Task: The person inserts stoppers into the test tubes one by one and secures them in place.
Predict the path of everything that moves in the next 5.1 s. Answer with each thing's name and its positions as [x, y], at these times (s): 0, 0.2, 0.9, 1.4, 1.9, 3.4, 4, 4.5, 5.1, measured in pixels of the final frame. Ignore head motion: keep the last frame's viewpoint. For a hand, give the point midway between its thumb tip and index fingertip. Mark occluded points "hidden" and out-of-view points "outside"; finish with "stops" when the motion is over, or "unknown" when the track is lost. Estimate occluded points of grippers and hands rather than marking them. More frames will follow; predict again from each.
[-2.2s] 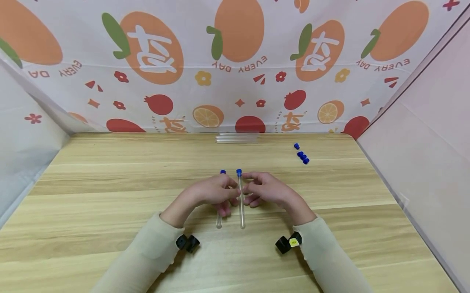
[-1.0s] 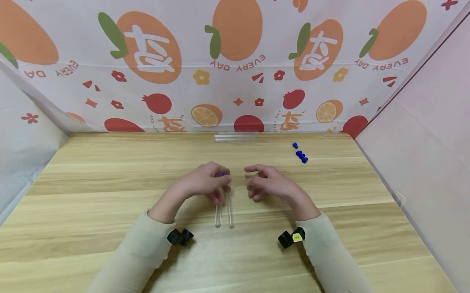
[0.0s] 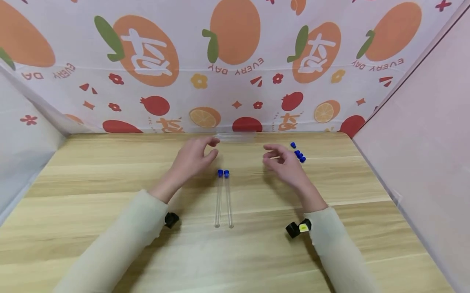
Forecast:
clear test tube: [235, 141] [235, 141] [235, 141] [235, 141] [234, 145] [229, 154] [230, 164] [233, 166] [242, 179]
blue stopper: [293, 145] [293, 145] [293, 145] [293, 145] [293, 148] hidden [276, 151] [267, 150] [265, 155]
left hand: [206, 148] [204, 144] [212, 142] [214, 143] [214, 148] [217, 155] [218, 163] [223, 165] [232, 175]
right hand: [252, 153] [266, 146] [281, 141] [279, 144] [280, 147] [275, 139] [266, 144] [257, 145] [255, 149]

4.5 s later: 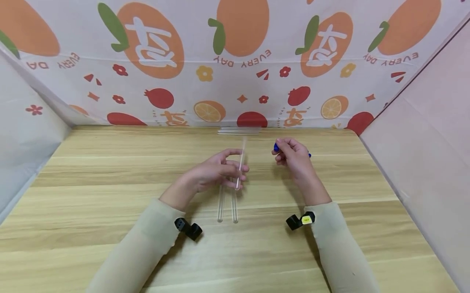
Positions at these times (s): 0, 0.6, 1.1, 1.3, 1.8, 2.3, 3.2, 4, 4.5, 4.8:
clear test tube: [241, 164] [250, 178] stops
blue stopper: [276, 147] [274, 152] [271, 150] [270, 150] [270, 150] [266, 151] stops
left hand: [230, 163] [240, 173] [242, 176] [242, 175] [243, 175] [244, 175] [245, 176] [246, 175] stops
right hand: [264, 142] [263, 146] [261, 145] [260, 144] [259, 144] [256, 147] stops

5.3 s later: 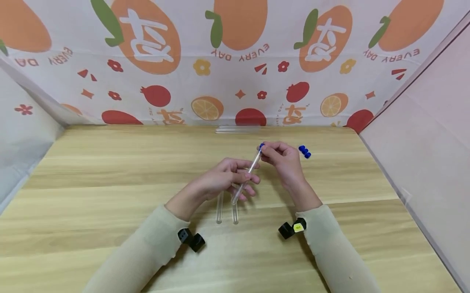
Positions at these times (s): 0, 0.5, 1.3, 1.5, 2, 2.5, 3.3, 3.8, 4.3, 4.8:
clear test tube: [247, 176] [242, 171] [241, 174] [240, 175] [239, 182] [243, 173] [247, 174] stops
right hand: [251, 147] [246, 143] [245, 148] [245, 151] [247, 156] [249, 145] [254, 145] stops

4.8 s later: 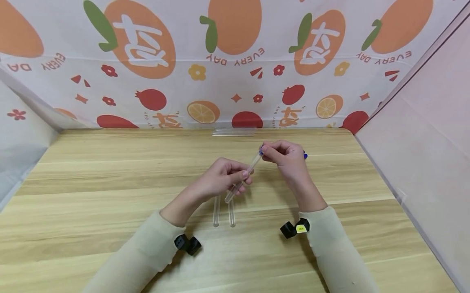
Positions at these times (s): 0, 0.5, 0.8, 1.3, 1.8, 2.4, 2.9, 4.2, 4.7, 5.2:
clear test tube: [244, 177] [248, 172] [244, 167] [248, 167] [248, 172] [250, 177] [252, 186] [249, 191] [248, 192] [254, 193]
blue stopper: [261, 151] [261, 143] [253, 136] [250, 136] [249, 142] [248, 148] [247, 158] [244, 164] [244, 166] [250, 167]
left hand: [239, 175] [243, 169] [237, 159] [235, 159] [236, 163] [240, 169] [240, 177] [241, 182] [239, 180] [236, 171]
right hand: [250, 147] [251, 140] [249, 143] [242, 152] [241, 156] [241, 162] [239, 172] [236, 175] [236, 176] [241, 170]

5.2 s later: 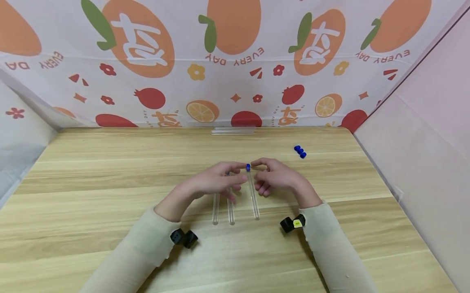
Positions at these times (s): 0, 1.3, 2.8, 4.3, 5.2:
clear test tube: [234, 133] [234, 133] [236, 136] [229, 144] [243, 160]
blue stopper: [297, 148] [297, 148] [296, 147] [286, 137] [279, 132]
left hand: [235, 172] [212, 137] [213, 139] [216, 153] [230, 164]
right hand: [240, 171] [290, 144] [284, 148] [272, 135] [267, 125]

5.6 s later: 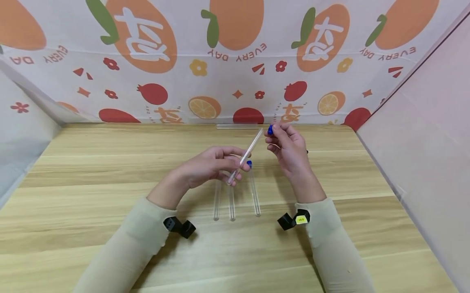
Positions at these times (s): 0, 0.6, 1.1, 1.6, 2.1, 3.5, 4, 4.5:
clear test tube: [245, 156] [248, 161] [248, 160] [246, 162] [243, 162] [244, 167] stops
blue stopper: [270, 130] [270, 131] [268, 131] [264, 133] [263, 135] [260, 139] stops
left hand: [233, 160] [235, 165] stops
right hand: [261, 125] [260, 127] [259, 128] [255, 130] [253, 131] [251, 138] stops

